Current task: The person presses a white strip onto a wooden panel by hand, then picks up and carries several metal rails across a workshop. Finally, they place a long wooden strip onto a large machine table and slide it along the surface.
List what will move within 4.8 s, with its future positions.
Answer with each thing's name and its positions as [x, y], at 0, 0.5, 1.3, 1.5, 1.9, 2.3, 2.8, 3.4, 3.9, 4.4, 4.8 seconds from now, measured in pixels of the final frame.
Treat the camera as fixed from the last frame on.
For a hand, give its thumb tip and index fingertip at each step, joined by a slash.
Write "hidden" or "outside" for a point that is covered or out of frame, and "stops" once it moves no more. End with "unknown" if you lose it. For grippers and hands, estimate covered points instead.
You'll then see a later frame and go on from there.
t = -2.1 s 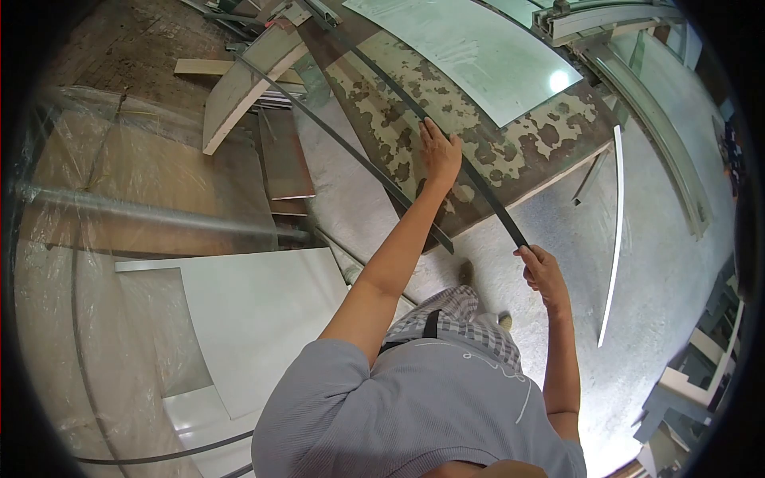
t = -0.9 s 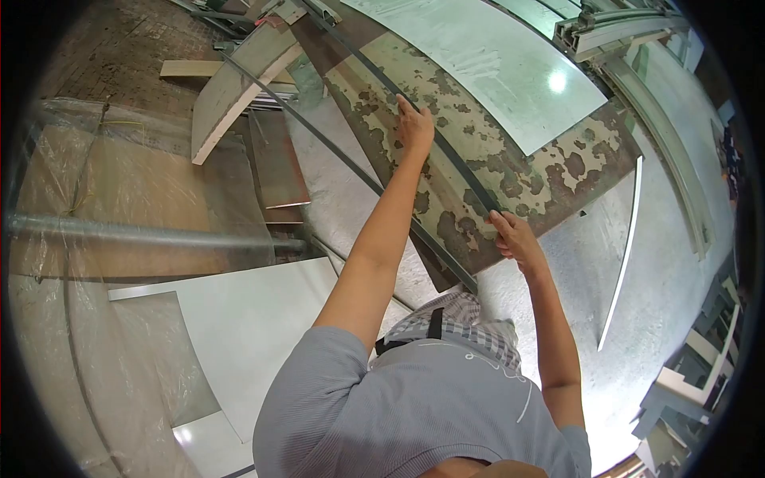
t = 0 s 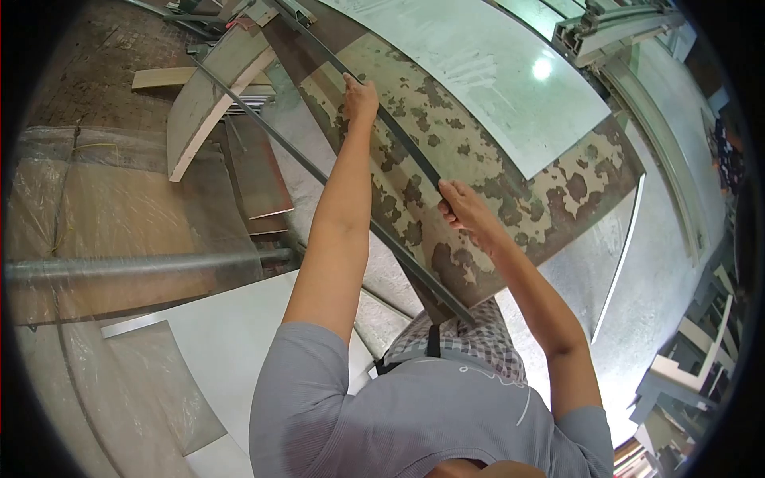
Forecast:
dark gray metal rail: [354, 79] [335, 62] [321, 50] [320, 48] [317, 44] [319, 45] [313, 41] [301, 28] [344, 55] [343, 126] [334, 160]
left hand: [364, 82]/[341, 74] [345, 64]/[324, 58] [340, 51]/[321, 54] [341, 54]/[324, 57] [341, 53]/[327, 58] [343, 59]/[332, 65] [339, 77]/[343, 78] [347, 85]/[344, 87] [324, 100]/[348, 106] [390, 184]/[392, 195] [391, 233]/[394, 240]
right hand: [443, 179]/[440, 196] [406, 142]/[408, 152] [371, 102]/[369, 88] [364, 94]/[363, 83] [353, 84]/[350, 71] [347, 75]/[343, 66] [335, 66]/[334, 57] [319, 48]/[324, 57] [428, 135]/[424, 150] [445, 334]/[450, 323] [461, 354]/[464, 338]

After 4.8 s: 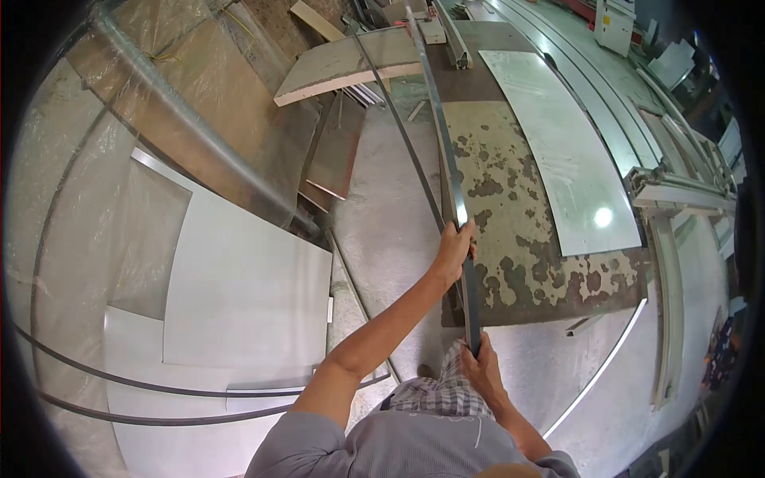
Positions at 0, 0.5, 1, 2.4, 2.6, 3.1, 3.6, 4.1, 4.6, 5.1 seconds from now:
dark gray metal rail: [451, 161] [431, 169] [435, 173] [425, 159] stops
long brown wood-grain strip: [355, 293] [355, 293] [355, 293] [355, 293] [355, 293] [355, 293] [406, 381] [404, 362] [395, 381] [367, 371]
left hand: [473, 220]/[469, 229] [460, 217]/[462, 226] [354, 317]/[358, 316] [381, 465]/[381, 466] [377, 464]/[377, 465] [380, 407]/[378, 408] [406, 396]/[404, 397] [422, 412]/[424, 415] [386, 399]/[404, 401] [361, 408]/[376, 417]
right hand: [463, 349]/[469, 339] [477, 326]/[483, 316] [464, 279]/[475, 277] [483, 436]/[485, 431] [480, 435]/[482, 433] [468, 427]/[470, 428] [424, 434]/[422, 435] [426, 433]/[436, 420] outside outside

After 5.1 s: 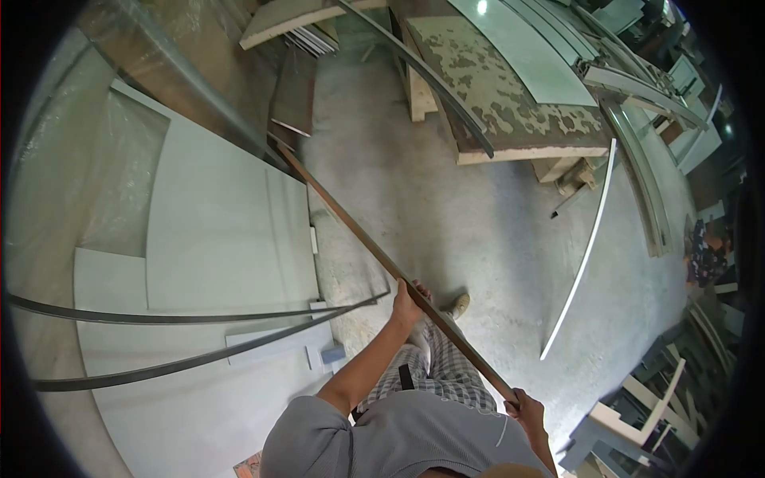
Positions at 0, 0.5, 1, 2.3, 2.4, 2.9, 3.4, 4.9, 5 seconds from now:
long brown wood-grain strip: [382, 257] [475, 113] [492, 49] [443, 4] [444, 4] [453, 9] [450, 9] outside outside
left hand: [397, 276]/[416, 281] [468, 159]/[488, 168] [483, 74]/[500, 90] [445, 38]/[457, 46] [446, 38]/[458, 47] [451, 40]/[462, 51] [449, 30]/[459, 47] [449, 18]/[452, 26] [446, 16]/[449, 23]
right hand: [504, 403]/[512, 394] [552, 334]/[557, 327] [556, 272]/[567, 259] [491, 152]/[505, 148] [492, 152]/[505, 148] [496, 150]/[509, 146] [496, 126]/[507, 122] [464, 43]/[473, 44] [461, 38]/[469, 38]

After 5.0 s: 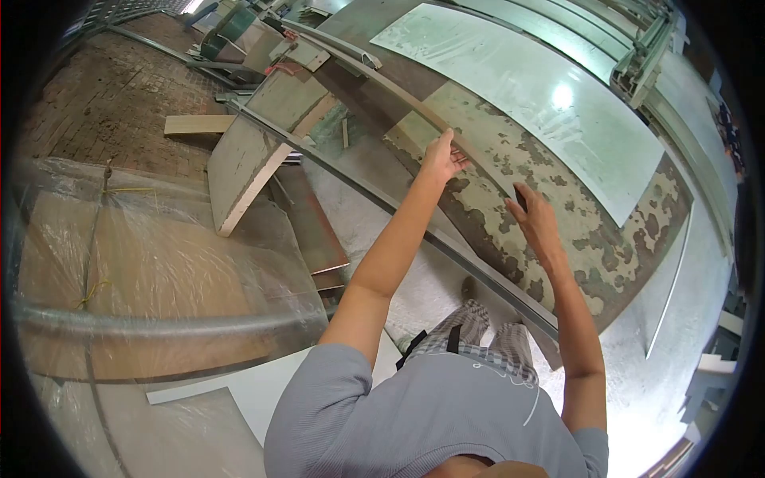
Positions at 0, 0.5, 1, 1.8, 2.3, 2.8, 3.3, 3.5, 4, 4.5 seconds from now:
long brown wood-grain strip: [409, 99] [375, 79] [354, 72] [342, 64] [341, 66] [347, 64] [333, 56] [328, 53] [322, 48] [319, 45]
left hand: [450, 129]/[457, 135] [419, 103]/[429, 109] [400, 95]/[406, 101] [375, 79]/[381, 83] [373, 84]/[385, 88] [366, 80]/[377, 84] [355, 64]/[354, 68] [349, 60]/[340, 61] [342, 56]/[333, 53] [336, 52]/[327, 50]
right hand: [510, 201]/[518, 185] [465, 156]/[469, 140] [430, 137]/[435, 124] [408, 118]/[406, 101] [405, 118]/[403, 101] [411, 110]/[408, 94] [385, 92]/[383, 79] [379, 86]/[377, 74] [368, 78]/[366, 66] [358, 71]/[357, 62]

